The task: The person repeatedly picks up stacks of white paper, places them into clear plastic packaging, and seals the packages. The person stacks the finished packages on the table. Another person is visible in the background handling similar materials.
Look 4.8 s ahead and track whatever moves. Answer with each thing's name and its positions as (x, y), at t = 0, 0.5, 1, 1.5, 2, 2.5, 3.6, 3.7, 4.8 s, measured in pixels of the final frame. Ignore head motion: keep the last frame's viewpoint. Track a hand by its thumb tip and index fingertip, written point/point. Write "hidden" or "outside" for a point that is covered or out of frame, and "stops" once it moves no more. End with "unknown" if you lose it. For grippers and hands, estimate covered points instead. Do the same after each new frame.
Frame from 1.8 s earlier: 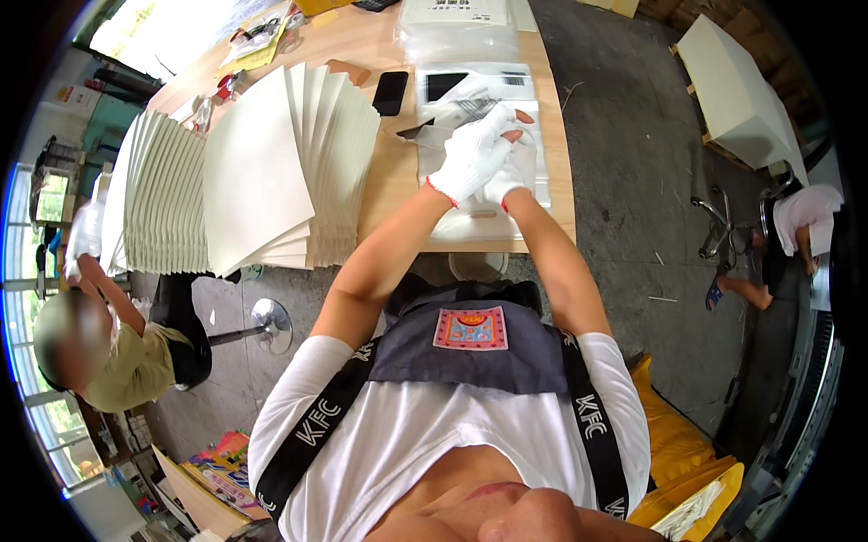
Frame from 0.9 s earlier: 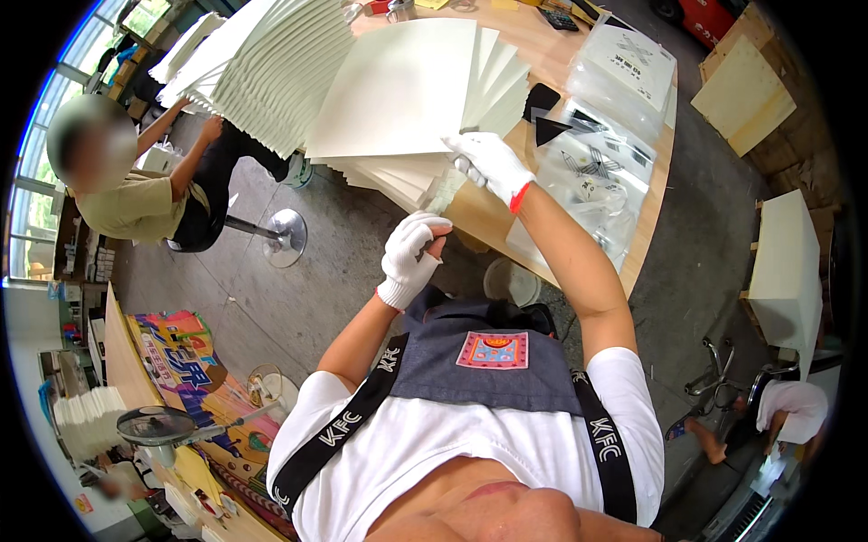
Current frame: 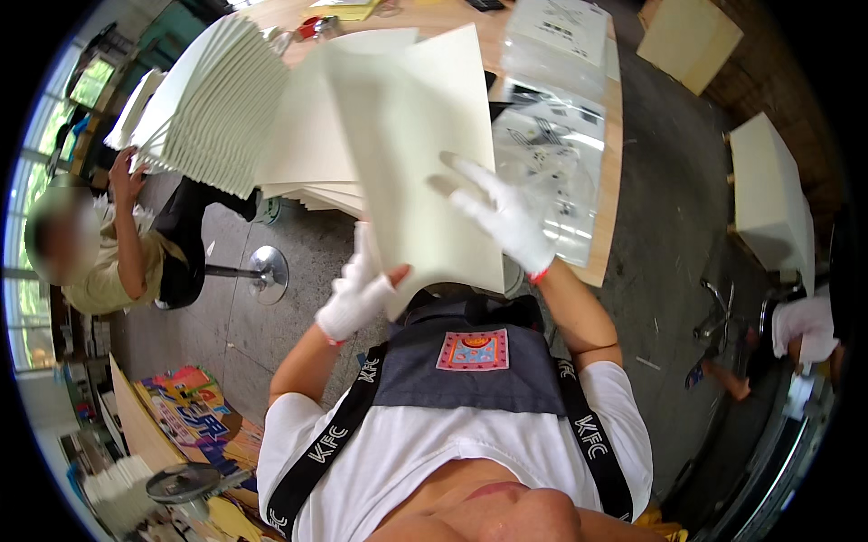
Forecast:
stack of white paper: (423, 165) (621, 231) (572, 244) (540, 197) (524, 232) (530, 213) outside outside (563, 25)
clear printed plastic bag: (549, 165) (550, 157) (561, 174) (545, 157) (544, 173) (531, 212) outside outside (562, 30)
clear printed plastic bag: hidden hidden hidden hidden hidden (568, 131) (568, 131) (568, 131) (546, 166)
left hand: (407, 269)/(384, 207) (562, 189)/(561, 146) (543, 255)/(561, 256) (554, 214)/(564, 212) (474, 201)/(466, 202) (471, 283)/(467, 277) (544, 1)/(544, 13) outside/(538, 6) (526, 222)/(525, 215)
right hand: (461, 197)/(458, 167) (602, 297)/(619, 283) (589, 259)/(580, 257) (547, 240)/(564, 216) (575, 252)/(581, 261) (546, 316)/(554, 314) (628, 76)/(620, 74) (628, 67)/(621, 67) (597, 242)/(593, 237)

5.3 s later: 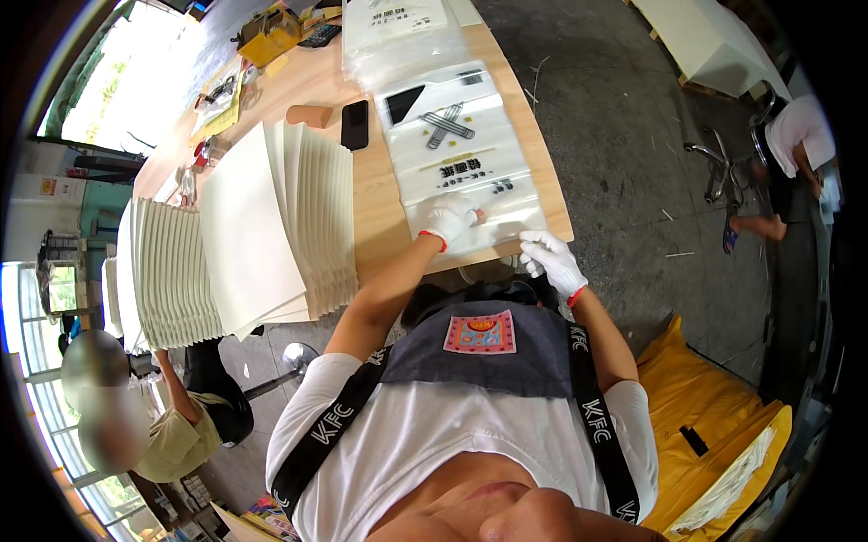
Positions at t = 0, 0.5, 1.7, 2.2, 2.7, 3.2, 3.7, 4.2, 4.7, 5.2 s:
stack of white paper: (248, 228) (248, 228) (251, 231) (323, 268) (355, 204) (566, 206) (523, 218) (469, 194) (461, 222) (465, 232)
clear printed plastic bag: (457, 156) (459, 154) (449, 165) (449, 165) (449, 165) (451, 162) (475, 172) (450, 157) (448, 177) (465, 236)
left hand: (478, 213)/(473, 218) (425, 124)/(428, 106) (333, 312)/(322, 309) (283, 357)/(301, 333) (425, 347)/(379, 287) (472, 157)/(469, 125) (483, 270)/(503, 265) (481, 220)/(495, 212) (406, 257)/(400, 257) (419, 323)/(407, 327)
right hand: (526, 243)/(521, 238) (501, 199)/(508, 208) (289, 268)/(308, 280) (388, 285)/(391, 264) (369, 276)/(371, 250) (572, 270)/(581, 250) (537, 211)/(525, 213) (490, 239)/(491, 214) (522, 225)/(532, 226) (547, 302)/(549, 305)

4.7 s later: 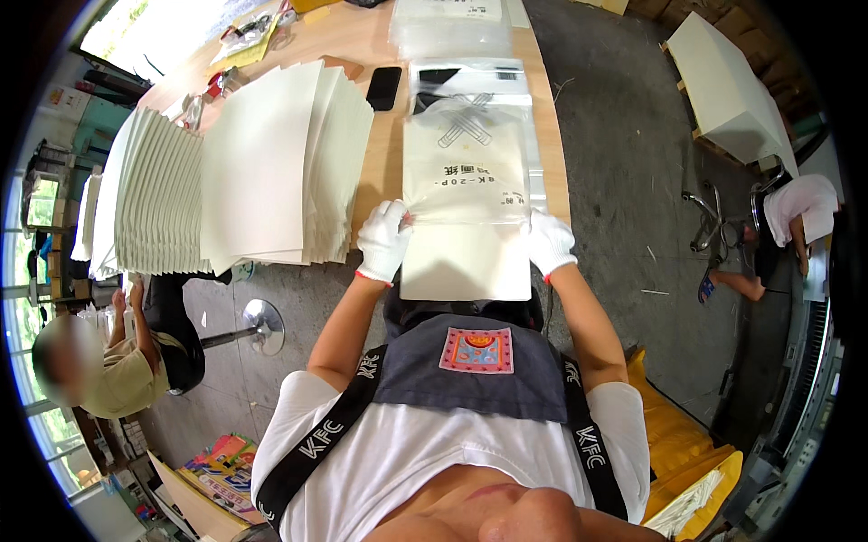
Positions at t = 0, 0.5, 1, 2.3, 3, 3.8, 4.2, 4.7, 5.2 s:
stack of white paper: (467, 206) (473, 213) (469, 168) (475, 182) outside outside stops
clear printed plastic bag: (465, 160) (473, 218) (466, 175) (474, 192) outside (451, 0) stops
clear printed plastic bag: hidden (487, 88) (487, 88) (487, 88) (487, 88) (487, 88) (503, 91) (499, 132) (482, 143)
left hand: (409, 225)/(404, 224) (410, 292)/(399, 294) (411, 274)/(413, 265) (421, 243)/(421, 248) outside (409, 51)/(400, 47) (482, 213)/(483, 207) (483, 185)/(480, 192) (492, 124)/(505, 114)
right hand: (527, 221)/(534, 225) (538, 298)/(536, 304) (502, 209)/(497, 202) (538, 265)/(531, 274) (540, 9)/(525, 8) (502, 58)/(498, 61) (540, 204)/(532, 203) (505, 202)/(497, 211) (492, 184)/(491, 161)

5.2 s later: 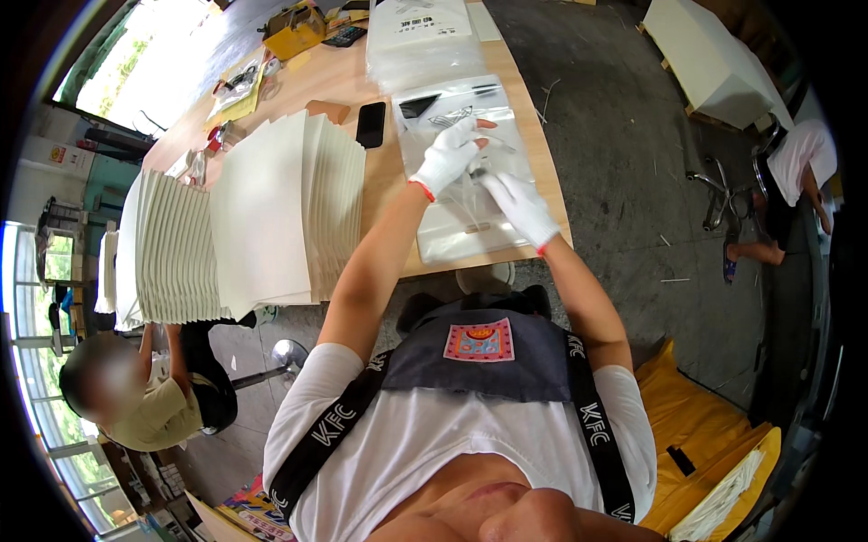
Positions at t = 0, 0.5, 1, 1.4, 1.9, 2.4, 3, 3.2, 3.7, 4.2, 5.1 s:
stack of white paper: (260, 214) (260, 214) (272, 212) (278, 218) (308, 252) (334, 236) (551, 190) (526, 216) (496, 193) (465, 221) (471, 200)
clear printed plastic bag: (464, 165) (443, 166) (417, 178) (417, 178) (417, 178) (417, 178) (440, 166) (450, 157) (462, 159) (455, 193) (469, 207)
left hand: (477, 142)/(489, 130) (429, 217)/(413, 183) (318, 293)/(294, 291) (312, 312)/(299, 302) (264, 337)/(268, 301) (307, 339)/(280, 298) (451, 169)/(443, 135) (475, 140)/(479, 118) (510, 246)/(528, 248) (478, 266)/(482, 264) (420, 313)/(414, 309)
right hand: (487, 201)/(484, 178) (480, 193)/(485, 192) (313, 279)/(300, 271) (323, 276)/(318, 273) (371, 225)/(360, 222) (350, 247)/(340, 224) (551, 267)/(562, 247) (555, 279)/(568, 273) (509, 214)/(507, 201) (522, 252)/(533, 233) (540, 303)/(551, 309)

